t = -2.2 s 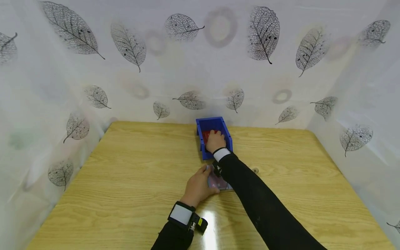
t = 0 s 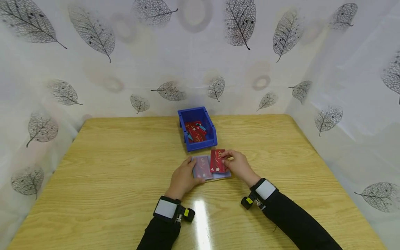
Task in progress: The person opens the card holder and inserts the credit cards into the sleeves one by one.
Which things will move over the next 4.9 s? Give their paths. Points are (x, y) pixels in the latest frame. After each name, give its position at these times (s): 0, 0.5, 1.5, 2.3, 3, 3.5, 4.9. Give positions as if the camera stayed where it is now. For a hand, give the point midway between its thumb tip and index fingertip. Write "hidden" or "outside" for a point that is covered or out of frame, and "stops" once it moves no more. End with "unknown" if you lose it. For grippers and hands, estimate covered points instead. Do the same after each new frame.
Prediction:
red credit card: (218, 161) (220, 161) (211, 167) (205, 167) (204, 167) (204, 171) (204, 171)
right hand: (222, 159) (223, 159) (212, 163) (209, 163) (203, 162) (194, 131) (193, 131)

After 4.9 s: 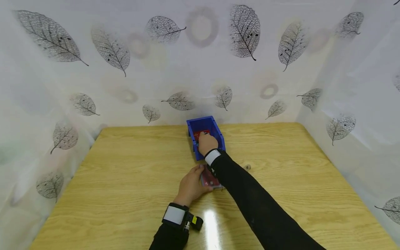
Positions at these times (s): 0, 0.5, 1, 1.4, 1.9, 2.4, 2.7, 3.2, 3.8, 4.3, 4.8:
red credit card: (204, 135) (207, 133) (224, 158) (218, 166) (215, 173) (216, 175) (217, 175) (221, 173) (230, 172) (228, 173) (226, 173)
left hand: (208, 177) (207, 177) (206, 165) (212, 166) (210, 167) (210, 168) (211, 168) (217, 168) (226, 168) (218, 175) (208, 179)
right hand: (201, 139) (209, 134) (228, 154) (223, 162) (227, 172) (228, 176) (228, 176) (228, 176) (228, 175) (227, 175) (225, 172)

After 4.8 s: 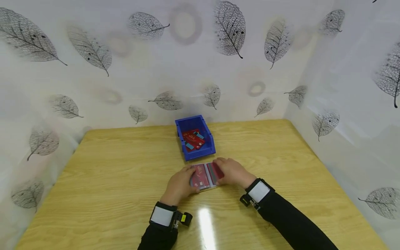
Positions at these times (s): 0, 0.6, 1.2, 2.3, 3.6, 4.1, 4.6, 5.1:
red credit card: (216, 173) (213, 170) (192, 178) hidden hidden hidden hidden hidden
red credit card: (194, 140) (194, 140) (194, 140) (190, 139) (198, 135) (213, 165) (214, 168) (210, 176)
right hand: (214, 172) (210, 164) (194, 177) (191, 146) (201, 135) (217, 166) (216, 169) (213, 171)

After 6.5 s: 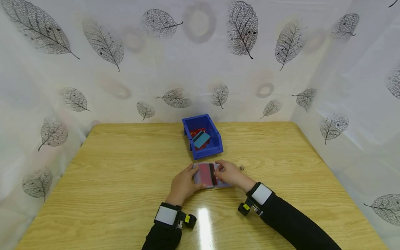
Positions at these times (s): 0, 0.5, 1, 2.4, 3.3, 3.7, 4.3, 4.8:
yellow card holder with clear sleeves: (212, 176) (212, 176) (212, 176) (202, 179) (212, 177) stops
red credit card: (208, 174) (206, 174) (203, 174) (192, 177) hidden hidden hidden hidden
left hand: (202, 176) (202, 176) (202, 176) (189, 178) (210, 174) (215, 176) stops
right hand: (214, 168) (210, 171) (206, 171) (224, 175) (225, 176) (225, 176) (221, 171) (216, 176)

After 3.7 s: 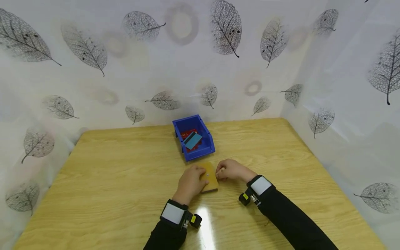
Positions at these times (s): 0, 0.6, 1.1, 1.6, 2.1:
right hand: (217, 176) (212, 172) (207, 177) (207, 178) (213, 181)

